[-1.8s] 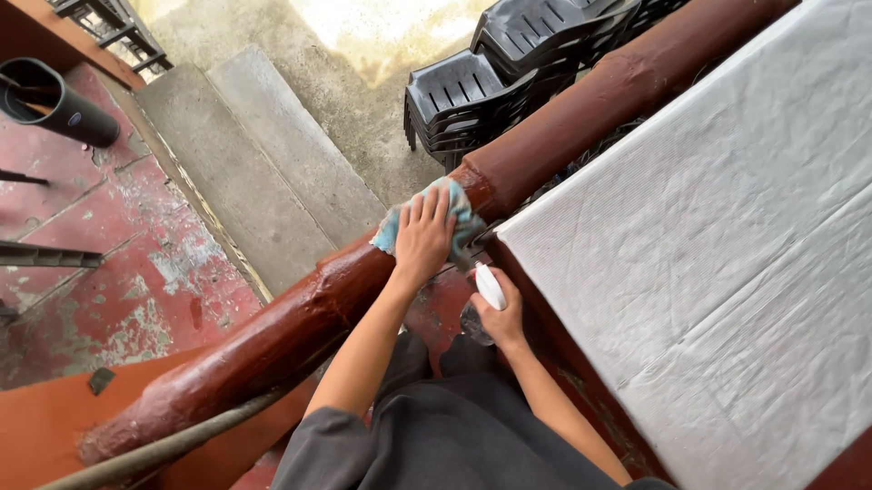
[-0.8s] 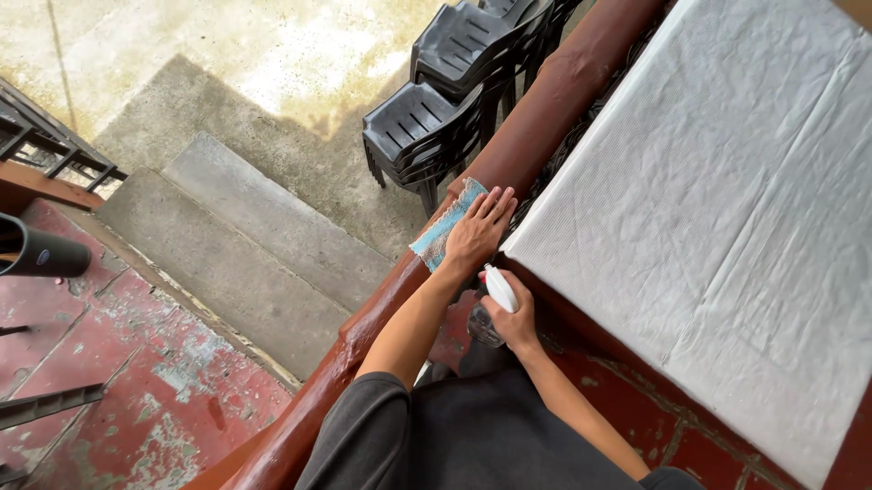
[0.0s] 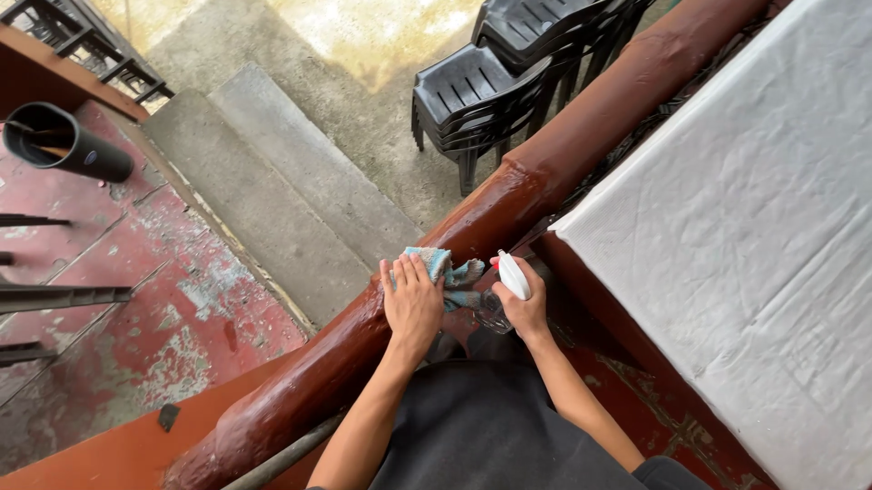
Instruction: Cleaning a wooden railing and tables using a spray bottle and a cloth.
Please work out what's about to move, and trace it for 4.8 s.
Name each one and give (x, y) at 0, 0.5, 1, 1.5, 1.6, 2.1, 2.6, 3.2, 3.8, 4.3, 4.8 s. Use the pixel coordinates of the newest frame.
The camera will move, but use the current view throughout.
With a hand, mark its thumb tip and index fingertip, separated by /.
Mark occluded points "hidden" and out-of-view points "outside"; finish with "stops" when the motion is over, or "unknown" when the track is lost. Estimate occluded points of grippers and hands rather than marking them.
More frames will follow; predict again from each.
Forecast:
blue and grey striped cloth: (433, 274) (466, 226) (468, 225) (388, 322) (389, 322) (401, 310) (375, 309) (370, 311) (374, 316) (387, 300) (387, 302)
clear spray bottle with white and red trigger: (505, 290) (520, 289) (526, 291) (456, 330) (450, 337) (458, 332) (457, 304) (471, 297) (459, 335) (478, 340) (483, 294)
left hand: (445, 278)/(413, 255) (489, 187)/(479, 191) (447, 209)/(441, 224) (408, 336)/(386, 311) (415, 326)/(388, 307) (396, 276)/(374, 259) (407, 311)/(376, 299) (392, 285)/(369, 276) (397, 326)/(395, 303) (427, 299)/(409, 265) (413, 277)/(386, 269)
right hand: (492, 288)/(489, 263) (506, 289)/(505, 262) (513, 295)/(502, 271) (447, 335)/(432, 313) (441, 340)/(427, 318) (451, 335)/(438, 314) (448, 311)/(426, 294) (461, 308)/(438, 291) (449, 340)/(433, 319) (465, 346)/(455, 320) (473, 305)/(455, 284)

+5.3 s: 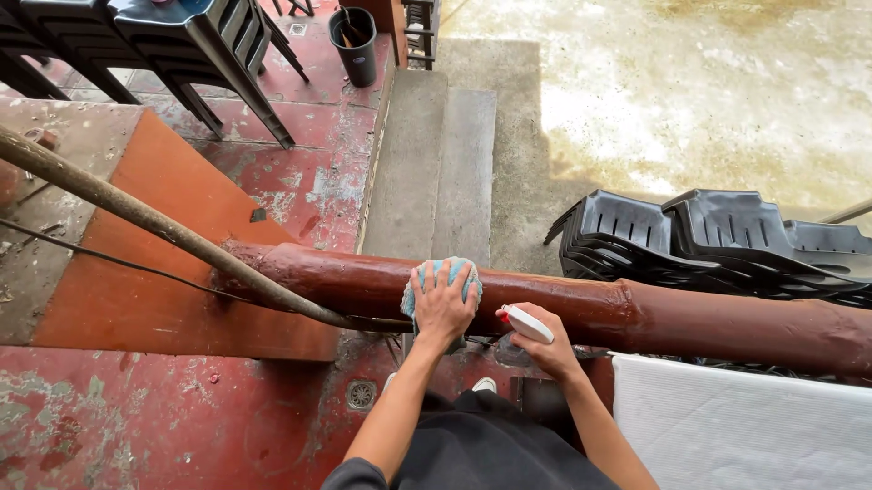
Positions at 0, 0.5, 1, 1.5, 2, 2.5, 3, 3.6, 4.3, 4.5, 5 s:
blue and grey striped cloth: (443, 286) (442, 282) (379, 283) (437, 285) (431, 281) (432, 290) (433, 284) (430, 284) (420, 286) (436, 288) (423, 289)
clear spray bottle with white and red trigger: (522, 335) (503, 357) (489, 366) (487, 358) (509, 345) (513, 326) (516, 332) (453, 342) (476, 339) (500, 340) (504, 326)
left hand: (475, 284)/(468, 266) (474, 280)/(467, 259) (380, 251)/(379, 265) (482, 289)/(492, 275) (476, 274)/(473, 262) (468, 264)/(463, 258) (470, 276)/(465, 261) (453, 264)/(449, 273) (463, 276)/(464, 259) (480, 259)/(476, 266) (461, 300)/(447, 274)
right hand: (502, 340)/(499, 315) (487, 363)/(482, 342) (481, 368)/(481, 337) (474, 353)/(484, 327) (493, 340)/(499, 313) (498, 328)/(492, 304) (501, 328)/(498, 304) (441, 338)/(444, 314) (463, 334)/(467, 307) (485, 336)/(488, 306) (488, 325)/(485, 299)

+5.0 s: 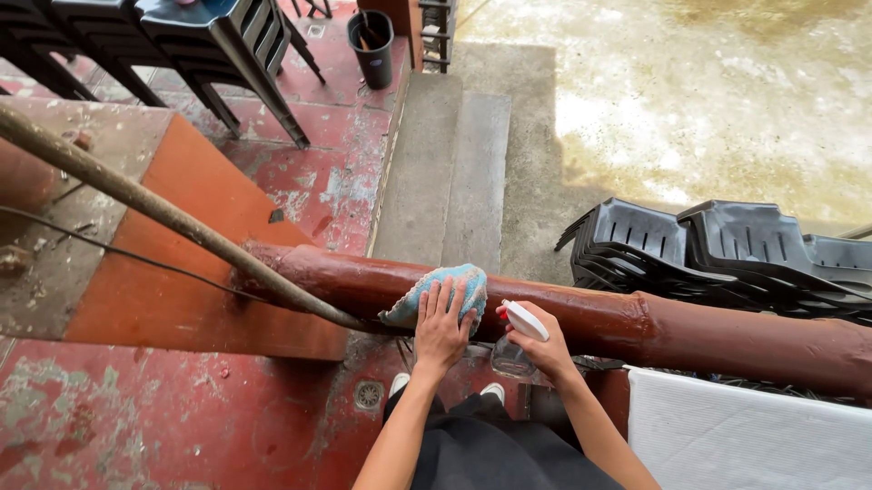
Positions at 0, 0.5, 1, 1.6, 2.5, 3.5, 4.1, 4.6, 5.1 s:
blue and grey striped cloth: (439, 297) (435, 296) (371, 288) (449, 290) (451, 298) (496, 301) (568, 304) (619, 318) (660, 319)
clear spray bottle with white and red trigger: (519, 338) (485, 361) (444, 361) (505, 358) (531, 345) (532, 395) (634, 425) (612, 383) (609, 378)
left hand: (476, 309)/(463, 282) (471, 274)/(463, 264) (387, 261)/(383, 257) (494, 301)/(504, 284) (499, 285)/(496, 272) (538, 332)/(550, 316) (616, 320)/(629, 311) (663, 286)/(665, 301) (729, 345)/(748, 344)
right hand: (503, 336)/(500, 310) (472, 353)/(470, 327) (434, 353)/(433, 327) (492, 349)/(493, 324) (517, 344)/(515, 316) (528, 373)/(546, 362) (641, 394)/(674, 405) (624, 361)/(649, 369) (622, 364)/(652, 372)

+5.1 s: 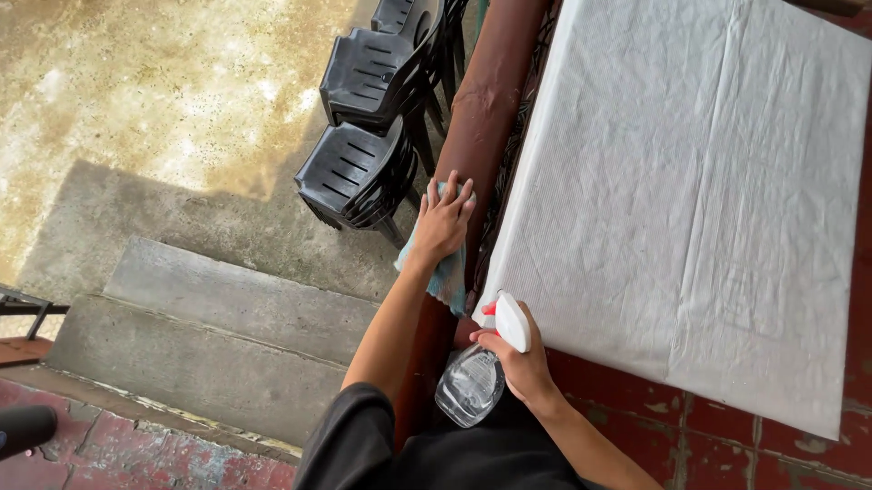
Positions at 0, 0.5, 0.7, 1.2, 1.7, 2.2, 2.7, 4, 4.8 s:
blue and grey striped cloth: (436, 250) (435, 265) (432, 257) (455, 209) (441, 233) (453, 193) (433, 247) (446, 183) (473, 129)
clear spray bottle with white and red trigger: (490, 357) (542, 342) (568, 342) (605, 293) (576, 275) (571, 264) (569, 243) (579, 211) (594, 202)
left hand: (471, 206)/(472, 184) (467, 287)/(465, 260) (475, 271)/(470, 241) (486, 201)/(488, 177) (479, 246)/(468, 216) (488, 183)/(476, 147) (435, 238)/(415, 228) (462, 173)/(427, 166) (495, 149)/(514, 124)
right hand: (478, 338)/(490, 308) (516, 337)/(519, 309) (547, 338)/(545, 308) (589, 271)/(595, 244) (528, 257)/(535, 237) (525, 250)/(530, 237) (537, 223)/(528, 213) (546, 179)/(551, 178) (560, 168)/(562, 159)

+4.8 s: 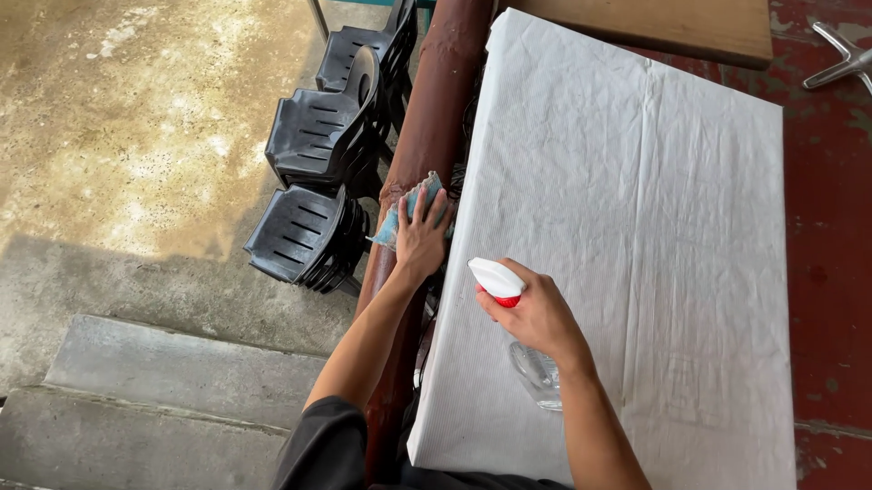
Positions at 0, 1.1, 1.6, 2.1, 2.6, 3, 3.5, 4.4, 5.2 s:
blue and grey striped cloth: (410, 216) (389, 264) (395, 234) (408, 205) (419, 173) (425, 157) (432, 112) (437, 111) (432, 119)
clear spray bottle with white and red trigger: (520, 329) (522, 304) (526, 244) (533, 195) (534, 197) (536, 172) (536, 167) (530, 182) (530, 181)
left hand: (435, 235)/(452, 207) (427, 230)/(394, 215) (417, 193)/(393, 180) (440, 170)/(420, 152) (452, 178)/(423, 146) (455, 160)/(446, 119) (453, 119)/(455, 86) (440, 73)/(418, 60) (468, 94)/(435, 64)
right hand: (483, 294)/(485, 283) (487, 268)/(483, 260) (504, 218)/(502, 207) (517, 179)/(514, 166) (520, 183)/(510, 167) (519, 157)/(515, 143) (517, 150)/(516, 142) (511, 165)/(504, 152) (512, 164)/(505, 149)

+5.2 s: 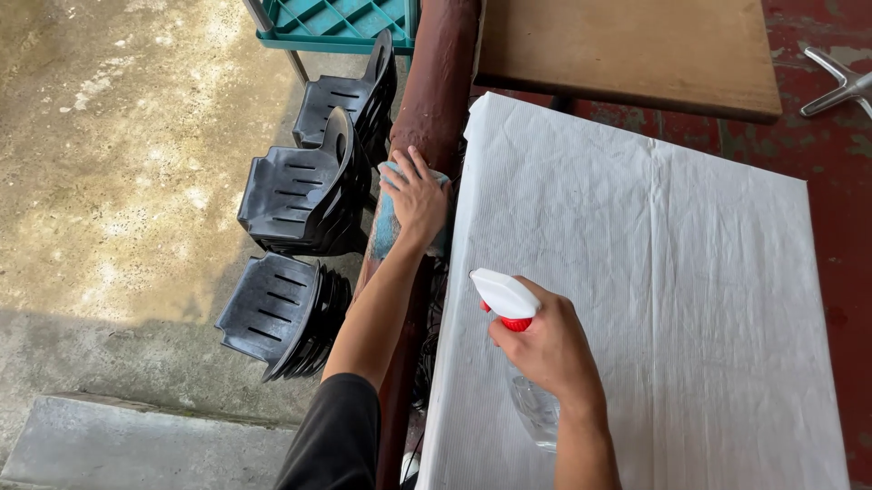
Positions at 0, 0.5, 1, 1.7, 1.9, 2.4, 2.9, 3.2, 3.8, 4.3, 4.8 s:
blue and grey striped cloth: (409, 210) (407, 205) (409, 217) (418, 191) (402, 276) outside outside outside outside outside outside
clear spray bottle with white and red trigger: (525, 353) (524, 353) (532, 334) (567, 379) (595, 441) outside outside outside outside outside outside
left hand: (449, 181)/(410, 151) (444, 201)/(394, 162) (444, 209)/(425, 178) (402, 186)/(378, 170) (380, 299)/(372, 266) outside outside outside outside outside outside
right hand: (500, 325)/(490, 305) (500, 331)/(495, 318) (505, 310)/(503, 301) (548, 355)/(529, 327) (577, 415)/(557, 386) outside outside outside outside outside outside

